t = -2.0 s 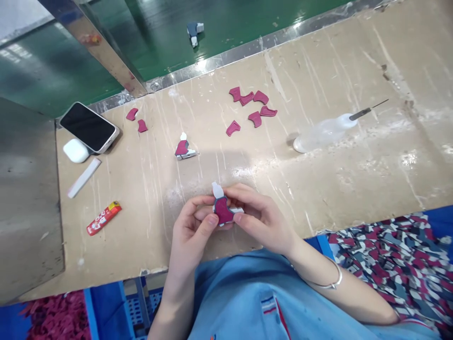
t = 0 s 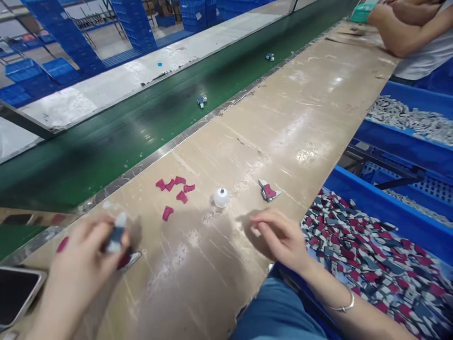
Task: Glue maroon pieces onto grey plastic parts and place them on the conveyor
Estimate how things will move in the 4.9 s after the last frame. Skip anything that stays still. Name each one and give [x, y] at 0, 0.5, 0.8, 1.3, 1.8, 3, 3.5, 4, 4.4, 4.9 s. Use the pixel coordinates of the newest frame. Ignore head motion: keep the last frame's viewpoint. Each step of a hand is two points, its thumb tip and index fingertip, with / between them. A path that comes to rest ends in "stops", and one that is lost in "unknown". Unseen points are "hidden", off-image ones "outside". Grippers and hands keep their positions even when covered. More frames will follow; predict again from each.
grey plastic toy part: [115, 234] [175, 326] [182, 331] outside outside outside outside outside outside outside
translucent glue bottle with needle tip: [221, 198] [222, 198] [218, 219] [212, 243] [209, 262] [202, 329] [202, 323] [201, 317] [201, 313] [217, 231]
left hand: [129, 231]/[115, 240] [182, 322]/[168, 333] [190, 329]/[192, 306] outside/[198, 298] [202, 324]/[180, 298] [191, 327]/[161, 297] [189, 321]/[159, 300] [188, 322]/[160, 299] [190, 319]/[161, 298] [187, 320]/[161, 301]
right hand: [258, 219]/[249, 217] [221, 186]/[214, 203] [212, 201]/[210, 224] [202, 227]/[202, 250] [195, 270]/[197, 263] outside/[175, 320] unknown

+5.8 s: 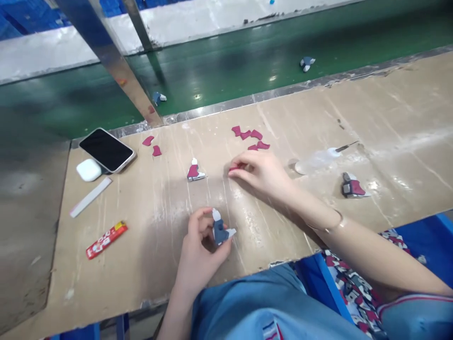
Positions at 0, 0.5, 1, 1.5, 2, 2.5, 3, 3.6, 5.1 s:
grey plastic toy part: [221, 230] [219, 227] [219, 228] [217, 225] [218, 223] [227, 221] [231, 223] stops
maroon plastic piece: [232, 170] [220, 229] [220, 231] [215, 228] [216, 225] [225, 226] [228, 232] [230, 230] [233, 231]
left hand: [227, 234]/[210, 213] [226, 239]/[211, 212] [229, 242]/[213, 212] [221, 231]/[209, 209] [222, 227]/[211, 208] [227, 234]/[224, 211] [231, 234]/[214, 228] [233, 234]/[218, 232] [239, 238]/[218, 250]
right hand: [229, 170]/[229, 175] [232, 240]/[222, 240] [232, 243]/[220, 244] [227, 239]/[221, 231] [227, 234]/[221, 230] [230, 238]/[228, 206] [229, 229]/[214, 220] [233, 225]/[217, 218] [229, 225]/[230, 242]

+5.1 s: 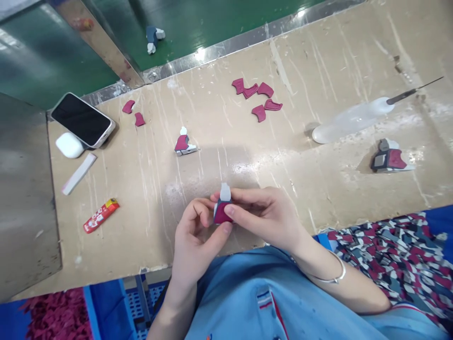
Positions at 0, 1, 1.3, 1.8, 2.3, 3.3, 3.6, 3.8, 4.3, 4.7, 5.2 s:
grey plastic toy part: [223, 206] [217, 213] [215, 215] [212, 204] [216, 208] [212, 206] [212, 205] [211, 207] [299, 185] [362, 169] [377, 175]
maroon plastic piece: [222, 213] [218, 222] [217, 220] [221, 209] [220, 210] [218, 211] [219, 210] [220, 209] [299, 191] [361, 176] [381, 177]
left hand: [230, 220]/[206, 232] [235, 226]/[206, 224] [236, 222]/[203, 218] [221, 204]/[211, 197] [224, 210]/[209, 207] [214, 208]/[205, 207] [213, 207]/[205, 204] [211, 206]/[204, 203] [163, 170]/[165, 159] [237, 22]/[238, 8] outside
right hand: [216, 207]/[218, 225] [217, 218]/[203, 226] [215, 213]/[200, 216] [222, 209]/[206, 196] [220, 208]/[203, 197] [221, 204]/[203, 191] [220, 205]/[207, 188] [216, 210]/[206, 184] [306, 187]/[308, 173] [379, 165]/[365, 155] [404, 175]/[420, 155]

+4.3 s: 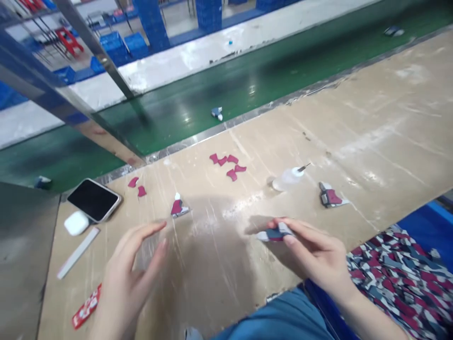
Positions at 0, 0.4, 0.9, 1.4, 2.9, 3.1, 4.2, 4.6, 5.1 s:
grey plastic toy part: [274, 233] [318, 211] [330, 215] stops
grey plastic toy part: [217, 113] [214, 113] [200, 113] [237, 245] [214, 264] [215, 263] [216, 265] [215, 266] [215, 269]
translucent glue bottle with needle tip: [287, 179] [287, 179] [287, 179] [291, 175] [274, 261] [281, 259] [278, 253] [291, 186] [297, 182]
maroon plastic piece: [276, 239] [320, 217] [335, 216] stops
left hand: [165, 237]/[166, 226] [210, 125]/[209, 117] [196, 114]/[180, 100] [203, 253]/[192, 221] [229, 271]/[215, 233] [231, 270]/[215, 233] [231, 272]/[216, 234] [227, 271]/[215, 236] [225, 269]/[214, 236]
right hand: [279, 235]/[273, 225] [325, 208]/[314, 200] [343, 214]/[344, 199] [302, 154]/[285, 174] [243, 288]/[242, 257] [250, 280]/[246, 256] [245, 273]/[247, 242] [290, 183]/[280, 189] [236, 180]/[224, 183]

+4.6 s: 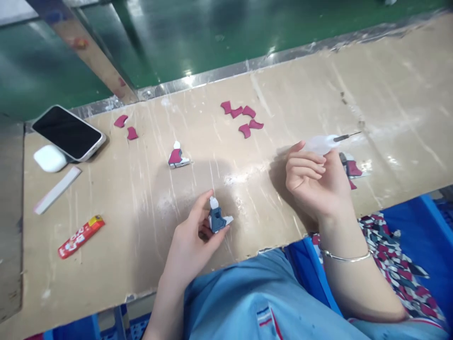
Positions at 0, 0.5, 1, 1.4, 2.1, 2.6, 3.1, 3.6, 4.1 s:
translucent glue bottle with needle tip: [315, 147] [325, 143] stops
maroon plastic piece: [245, 130] [242, 129] [235, 210] [219, 206] [208, 223] [207, 221] [210, 217] [211, 218] [207, 216]
left hand: [224, 225]/[214, 192] [222, 223]/[213, 193] [224, 220]/[209, 187] [225, 221]/[211, 188] [224, 230]/[209, 192] [222, 228]/[205, 186] [221, 226]/[209, 200] [220, 226]/[211, 207] [218, 221]/[211, 212]
right hand: [326, 138]/[305, 146] [246, 136]/[231, 139] [231, 205]/[227, 192] [232, 213]/[218, 214] [223, 227]/[206, 226] [223, 224]/[211, 220] [225, 220]/[214, 219] stops

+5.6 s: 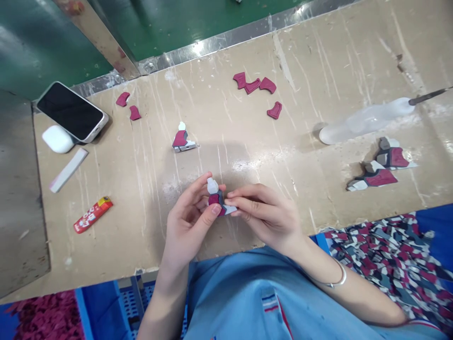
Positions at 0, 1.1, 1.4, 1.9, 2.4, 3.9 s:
grey plastic toy part: [217, 198] [222, 202] [230, 195] [224, 197] [228, 203] [284, 211]
maroon plastic piece: [214, 201] [222, 211] [232, 202] [223, 201] [229, 209] [281, 214]
left hand: [222, 202]/[214, 175] [227, 211]/[207, 209] [232, 206]/[214, 206] [225, 205]/[202, 208] [234, 211]/[222, 195] [272, 229]/[257, 227]
right hand: [234, 209]/[217, 207] [222, 202]/[203, 198] [235, 197]/[221, 188] [246, 197]/[213, 182] [242, 200]/[210, 180] [293, 232]/[294, 205]

